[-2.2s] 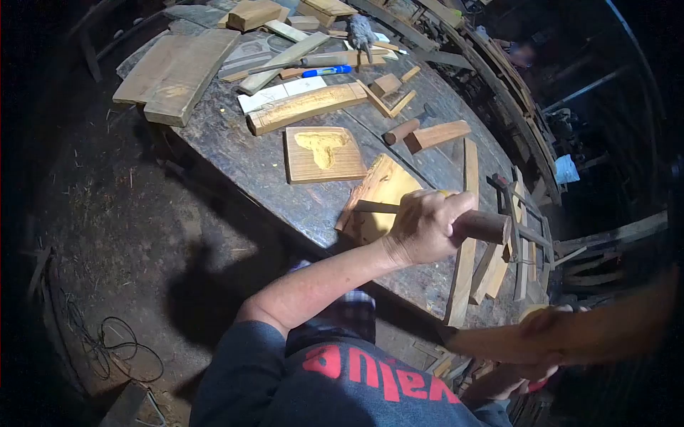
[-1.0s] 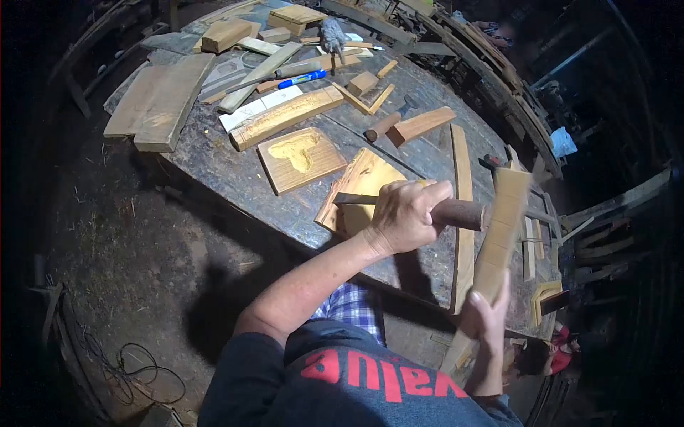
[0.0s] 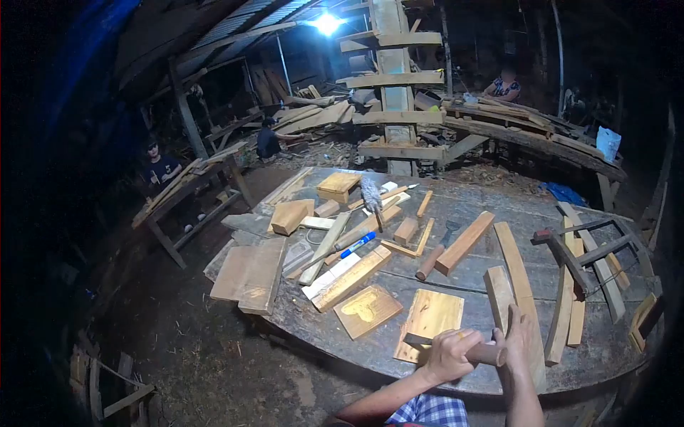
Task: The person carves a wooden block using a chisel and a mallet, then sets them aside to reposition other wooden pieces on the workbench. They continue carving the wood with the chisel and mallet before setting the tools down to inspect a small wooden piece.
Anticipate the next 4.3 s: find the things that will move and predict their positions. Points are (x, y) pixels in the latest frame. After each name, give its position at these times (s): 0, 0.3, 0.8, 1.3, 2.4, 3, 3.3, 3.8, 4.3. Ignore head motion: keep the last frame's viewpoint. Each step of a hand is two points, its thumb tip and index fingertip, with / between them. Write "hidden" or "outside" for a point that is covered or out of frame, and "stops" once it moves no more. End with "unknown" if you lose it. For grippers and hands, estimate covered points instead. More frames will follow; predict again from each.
chisel with round wooden handle: (460, 349) (458, 347) (423, 336) (433, 346) (399, 335) (406, 341) (417, 346) (413, 358) (379, 341)
long tapered wooden mallet club: (504, 315) (505, 313) (506, 313) (505, 314) (506, 317) (506, 316) (507, 319) (504, 327) (499, 341)
left hand: (473, 352)/(476, 343) (480, 345)/(474, 339) (452, 322)/(438, 330) (460, 338)/(445, 340) (422, 328)/(413, 334) (433, 330)/(421, 337) (446, 335)/(430, 341) (443, 344)/(426, 349) (404, 327)/(391, 332)
right hand: (498, 335)/(515, 307) (498, 334)/(515, 306) (500, 333)/(516, 305) (499, 334)/(516, 307) (498, 335)/(516, 309) (498, 334)/(520, 311) (498, 341)/(520, 323) (496, 366)/(517, 352) (496, 381)/(518, 363)

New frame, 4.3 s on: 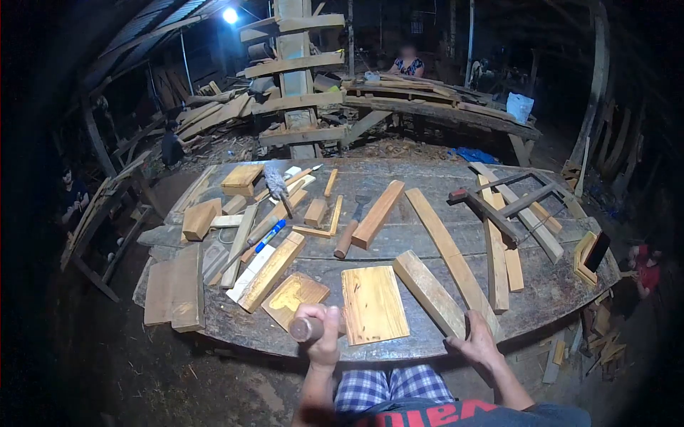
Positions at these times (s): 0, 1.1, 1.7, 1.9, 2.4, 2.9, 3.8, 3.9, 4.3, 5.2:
chisel with round wooden handle: (313, 329) (308, 319) (303, 326) (302, 324) (305, 326) (314, 319) (341, 298) (347, 297) (353, 299) (344, 299)
long tapered wooden mallet club: (438, 302) (437, 310) (432, 308) (433, 307) (435, 308) (438, 307) (489, 232) (484, 235) (483, 242) (446, 282)
left hand: (333, 309)/(323, 317) (329, 298)/(322, 309) (324, 302)/(318, 314) (322, 301)/(316, 314) (321, 304)/(315, 310) (327, 297)/(320, 305) (362, 290)/(347, 291) (368, 288)/(352, 289) (371, 287)/(358, 288) (361, 292)/(350, 289)
right hand: (449, 341)/(466, 318) (441, 345)/(454, 319) (439, 344)/(454, 319) (439, 344)/(454, 315) (439, 344)/(457, 318) (442, 345)/(461, 318) (485, 353)/(498, 292) (481, 359)/(493, 297) (491, 366)/(501, 303) (488, 356)/(496, 302)

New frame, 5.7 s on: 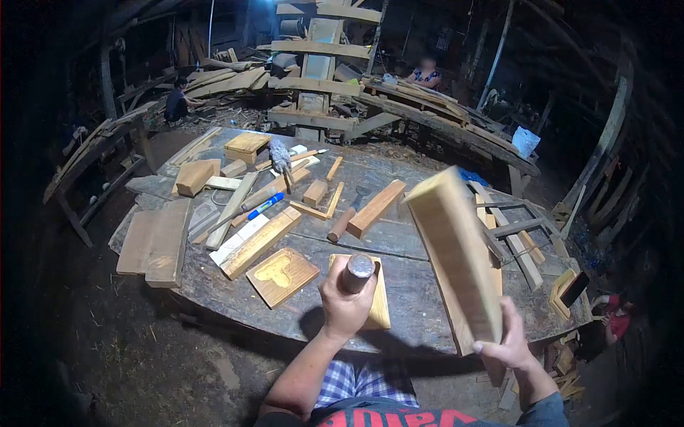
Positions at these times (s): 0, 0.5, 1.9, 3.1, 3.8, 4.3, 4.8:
chisel with round wooden handle: (355, 276) (367, 280) (376, 294) (377, 298) stops
long tapered wooden mallet club: (465, 267) (509, 254) (454, 296) (451, 312) (454, 303) stops
left hand: (373, 270)/(363, 266) (385, 270)/(374, 271) (399, 283)/(388, 274) (403, 289)/(394, 276) (403, 294)/(390, 263) stops
right hand: (474, 349)/(485, 303) (493, 344)/(501, 296) (470, 364)/(482, 317) (438, 361)/(464, 307) (467, 370)/(505, 358) (477, 338)/(499, 305) (440, 326)/(453, 291)

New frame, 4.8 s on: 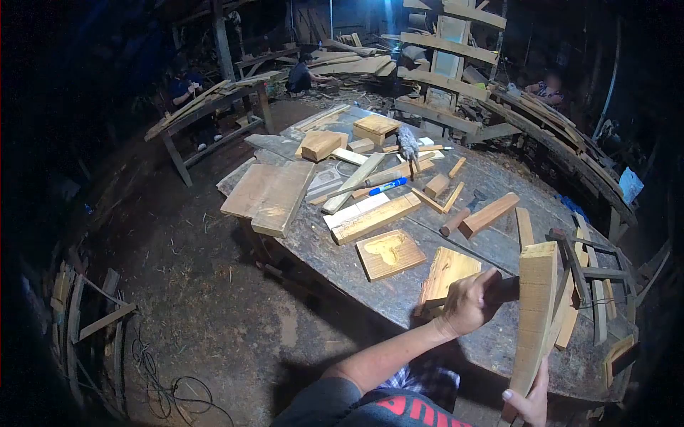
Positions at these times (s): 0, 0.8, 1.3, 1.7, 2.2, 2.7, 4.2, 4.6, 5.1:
chisel with round wooden handle: (476, 297) (476, 298) (477, 297) (480, 296) (481, 297) (479, 297) (467, 310) stops
long tapered wooden mallet club: (534, 326) (543, 325) (591, 320) (601, 312) (613, 318) (579, 321) (600, 337) (595, 337) (559, 322)
left hand: (497, 299)/(496, 268) (496, 295)/(494, 282) (498, 294)/(494, 282) (497, 296)/(494, 283) (501, 296)/(498, 284) (501, 292)/(497, 284) (496, 315)/(499, 311) (491, 312)/(496, 302) (485, 312)/(488, 297)
right hand: (512, 344)/(535, 314) (525, 386)/(555, 351) (541, 388)/(572, 359) (540, 384)/(574, 350) (544, 390)/(572, 353) (524, 398)/(553, 362) (543, 390)/(563, 362) (547, 384)/(559, 364) (521, 378)/(546, 357)

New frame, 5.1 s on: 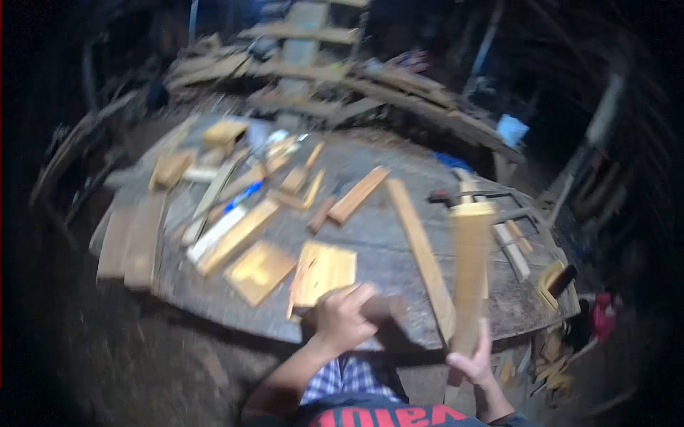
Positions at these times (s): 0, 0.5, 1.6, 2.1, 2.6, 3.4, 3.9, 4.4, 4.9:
chisel with round wooden handle: (355, 310) (302, 316) (286, 298) (304, 308) (344, 269) (312, 282) (282, 305) (285, 310) (308, 323)
long tapered wooden mallet club: (469, 288) (406, 292) (421, 299) (421, 303) (424, 303) (423, 301) (418, 295) stops
left hand: (377, 311)/(373, 296) (333, 304)/(316, 306) (315, 283)/(299, 290) (335, 293)/(320, 303) (364, 263)/(354, 266) (333, 287)/(321, 274) (305, 299)/(292, 278) (311, 305)/(297, 282) (328, 320)/(326, 297)
right hand: (451, 355)/(469, 324) (398, 316)/(406, 302) (421, 294)/(415, 301) (423, 294)/(413, 302) (429, 296)/(420, 304) (426, 297)/(417, 301) (422, 295)/(413, 299) (423, 294)/(413, 299) (421, 294)/(409, 302)

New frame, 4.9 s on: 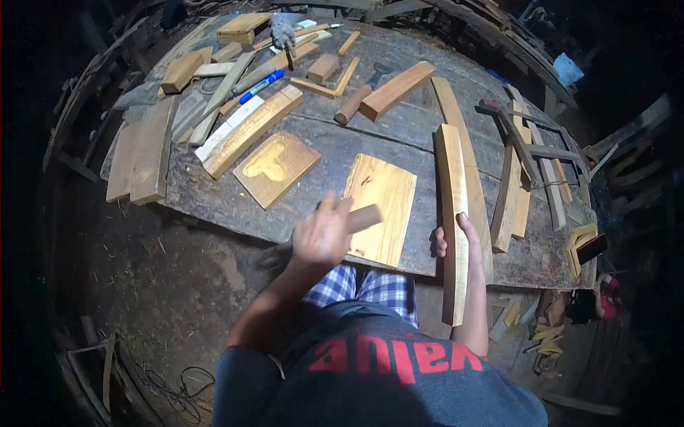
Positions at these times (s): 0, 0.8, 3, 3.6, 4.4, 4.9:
chisel with round wooden handle: (326, 233) (423, 226) (391, 186) (374, 183) (370, 180) (372, 177)
long tapered wooden mallet club: (454, 219) (454, 220) (547, 204) (630, 231) (583, 192) (614, 265)
left hand: (351, 230)/(351, 201) (462, 240)/(449, 222) (423, 178)/(416, 160) (409, 169)/(390, 160) (404, 164)/(391, 159) (403, 166)/(387, 155)
right hand: (461, 214)/(445, 221) (466, 227)/(447, 224) (541, 300)/(567, 242) (589, 292)/(584, 237) (525, 281)/(571, 214) (507, 307)/(539, 237)

